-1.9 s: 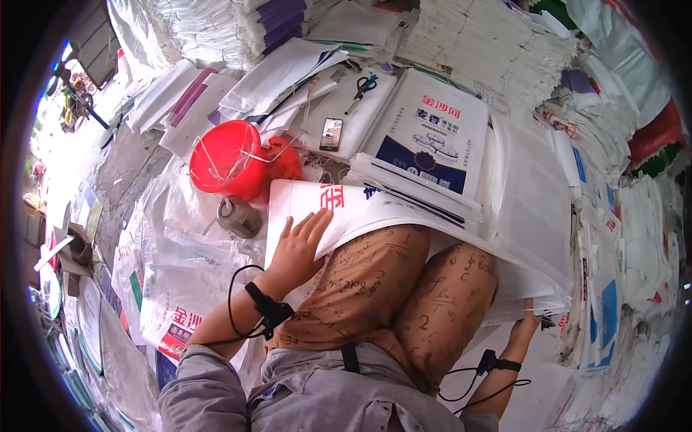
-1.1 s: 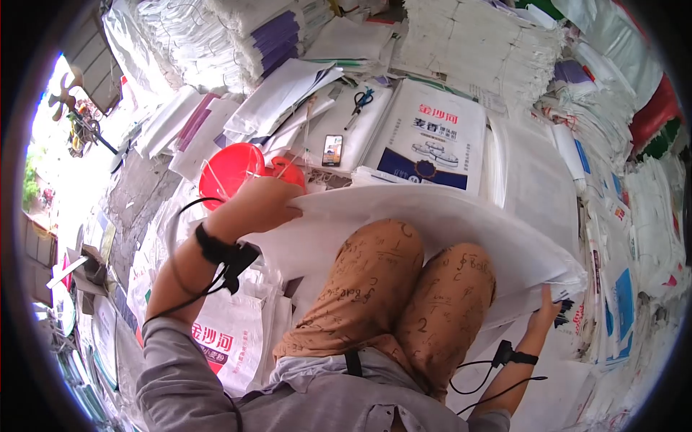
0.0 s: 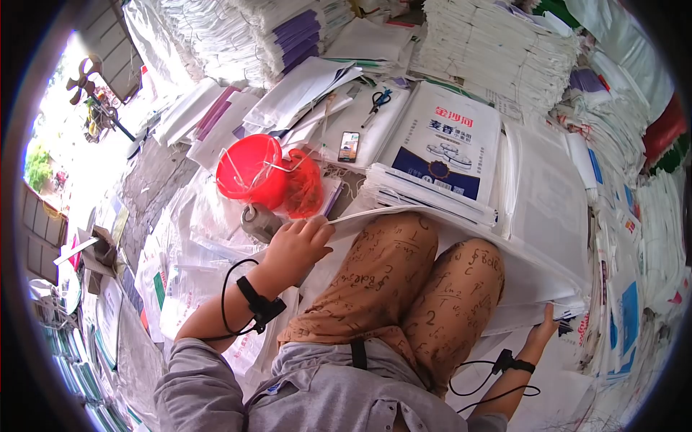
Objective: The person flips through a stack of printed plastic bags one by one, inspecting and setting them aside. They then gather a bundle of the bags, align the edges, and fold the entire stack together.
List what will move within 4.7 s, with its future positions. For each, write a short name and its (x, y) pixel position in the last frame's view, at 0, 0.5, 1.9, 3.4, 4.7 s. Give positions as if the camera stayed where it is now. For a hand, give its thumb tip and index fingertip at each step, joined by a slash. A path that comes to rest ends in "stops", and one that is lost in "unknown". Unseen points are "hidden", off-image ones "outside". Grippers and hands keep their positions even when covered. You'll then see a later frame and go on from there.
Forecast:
bundle of white printed plastic bags with navy edges: (449, 228) (460, 229) (539, 298) (518, 268) (457, 233)
left hand: (328, 254)/(331, 231) (332, 224)/(334, 199) (551, 300)/(578, 281) (503, 243)/(529, 246) (351, 204)/(370, 192)
right hand: (549, 303)/(555, 298) (544, 307)/(551, 301) (529, 298)/(534, 289) (538, 287)/(536, 285) (538, 288)/(541, 284)

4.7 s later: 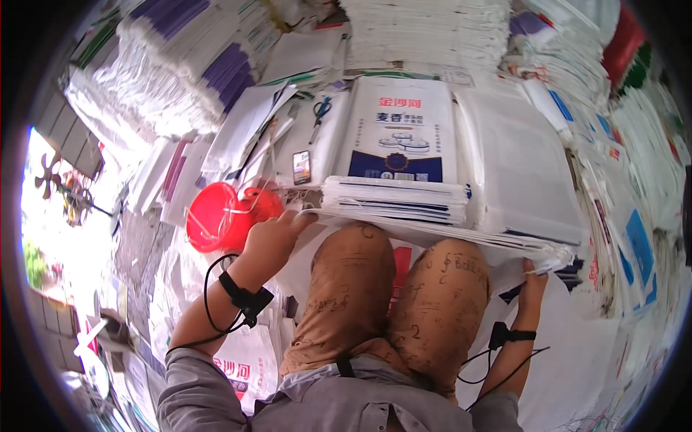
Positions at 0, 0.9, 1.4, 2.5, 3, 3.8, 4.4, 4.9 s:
bundle of white printed plastic bags with navy edges: (413, 232) (343, 218) (357, 215) (380, 152) (286, 164) (296, 138) (298, 229) (290, 290)
left hand: (294, 237)/(308, 220) (259, 220)/(265, 207) (262, 241)/(254, 230) (239, 209)/(231, 205) (181, 155)/(202, 108) (101, 51)/(117, 33) (180, 66)/(162, 28) (167, 105)/(158, 76)
right hand: (525, 260)/(529, 253) (542, 259)/(545, 251) (545, 267)/(548, 258) (633, 113)/(641, 103) unknown

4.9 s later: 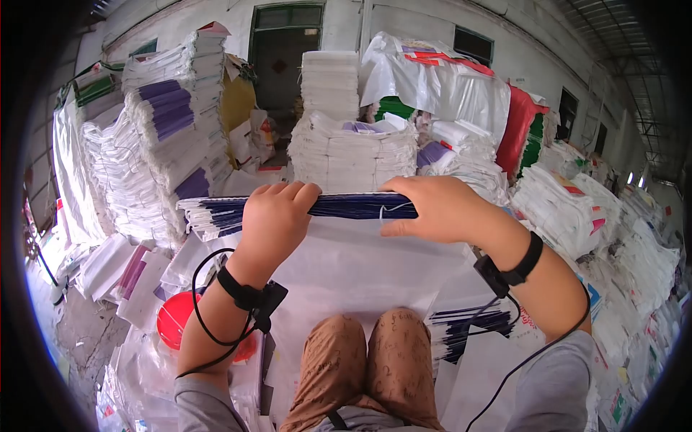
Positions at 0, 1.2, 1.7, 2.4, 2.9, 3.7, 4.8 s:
bundle of white printed plastic bags with navy edges: (357, 265) (349, 269) (352, 275) (333, 270) (322, 271) (330, 275) (333, 265)
left hand: (299, 207)/(309, 195) (322, 215)/(341, 207) (324, 232)/(335, 221) (306, 219)/(317, 203) (306, 212)/(315, 183) (310, 214)/(323, 196) (327, 182)/(334, 167)
right hand: (393, 226)/(398, 190) (389, 207)/(391, 195) (391, 200)/(395, 187) (392, 204)/(397, 192) (392, 204)/(392, 187) (382, 200)/(388, 194) (361, 200)/(355, 168)

